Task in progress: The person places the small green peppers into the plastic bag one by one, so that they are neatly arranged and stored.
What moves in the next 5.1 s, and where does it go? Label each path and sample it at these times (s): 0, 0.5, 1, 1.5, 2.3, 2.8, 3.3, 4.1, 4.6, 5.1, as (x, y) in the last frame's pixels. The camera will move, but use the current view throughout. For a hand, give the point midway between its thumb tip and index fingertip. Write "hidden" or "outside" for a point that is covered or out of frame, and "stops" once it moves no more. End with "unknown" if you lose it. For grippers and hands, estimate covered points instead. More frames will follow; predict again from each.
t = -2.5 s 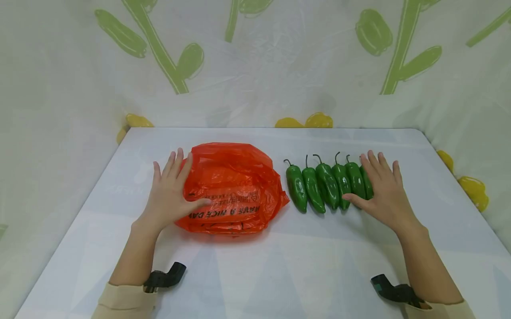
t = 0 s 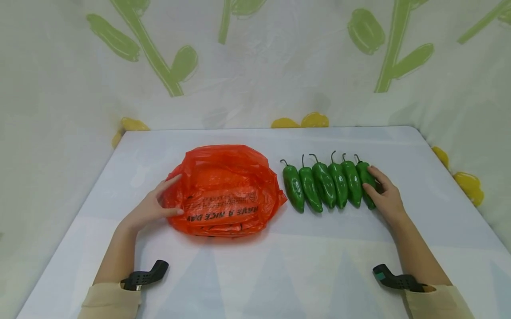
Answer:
small green pepper: (368, 183) (370, 179) (371, 179) (371, 178) (373, 172) (365, 169) (348, 165) (328, 160) (313, 156) (296, 151)
right hand: (368, 173) (370, 175) (371, 176) (371, 175) (373, 170) (365, 167) (347, 165) (327, 161) (311, 157) (294, 152)

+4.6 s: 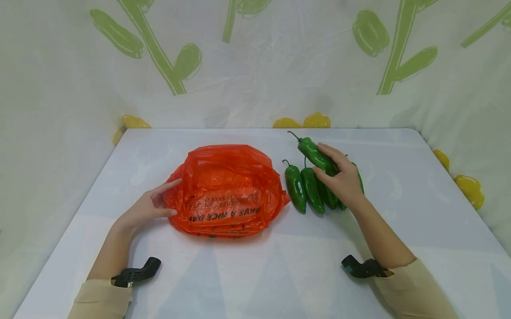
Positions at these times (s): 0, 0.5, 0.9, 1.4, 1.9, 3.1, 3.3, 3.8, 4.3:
small green pepper: (317, 157) (300, 152) (282, 146) (262, 147) (244, 155) (228, 174) stops
right hand: (315, 157) (297, 152) (280, 147) (259, 150) (240, 156) (223, 176) stops

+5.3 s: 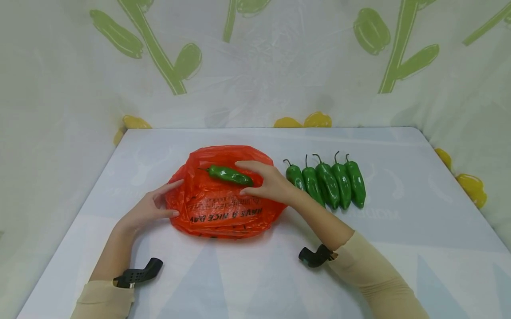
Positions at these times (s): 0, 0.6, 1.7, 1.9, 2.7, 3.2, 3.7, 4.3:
right hand: (237, 180) (253, 175) (297, 163) (306, 161) (329, 164) (344, 167) (356, 169) (354, 175)

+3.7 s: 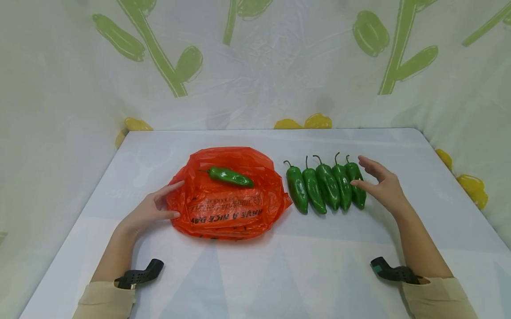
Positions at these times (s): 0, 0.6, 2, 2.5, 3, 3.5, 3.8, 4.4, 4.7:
small green pepper: (357, 184) (357, 184) (360, 184) (361, 183) (364, 180) (366, 175) (364, 173) (348, 166) (341, 165)
right hand: (356, 170) (355, 176) (361, 176) (359, 177) (363, 175) (366, 171) (363, 168) (347, 162) (339, 162)

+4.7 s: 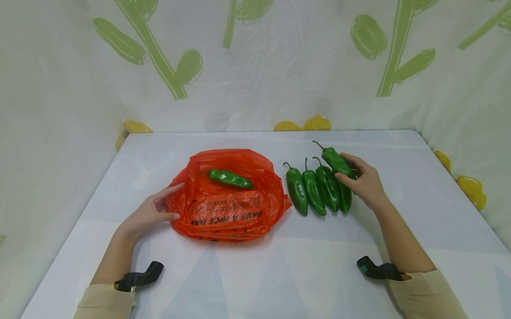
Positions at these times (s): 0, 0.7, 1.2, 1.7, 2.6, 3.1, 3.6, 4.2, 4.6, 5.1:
small green pepper: (340, 166) (323, 164) (305, 161) (282, 164) (236, 185) (231, 190) stops
right hand: (339, 164) (320, 161) (301, 159) (278, 164) (233, 186) (224, 190) (223, 191) (222, 190) (224, 189) (230, 186)

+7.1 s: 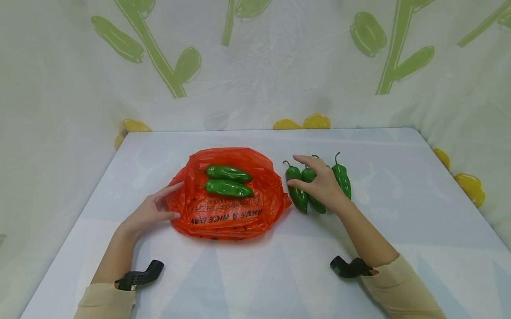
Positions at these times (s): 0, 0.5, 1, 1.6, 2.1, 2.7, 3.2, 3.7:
right hand: (290, 171) (310, 171) (330, 171) (339, 172) (342, 174) (341, 174) (347, 174) (347, 173)

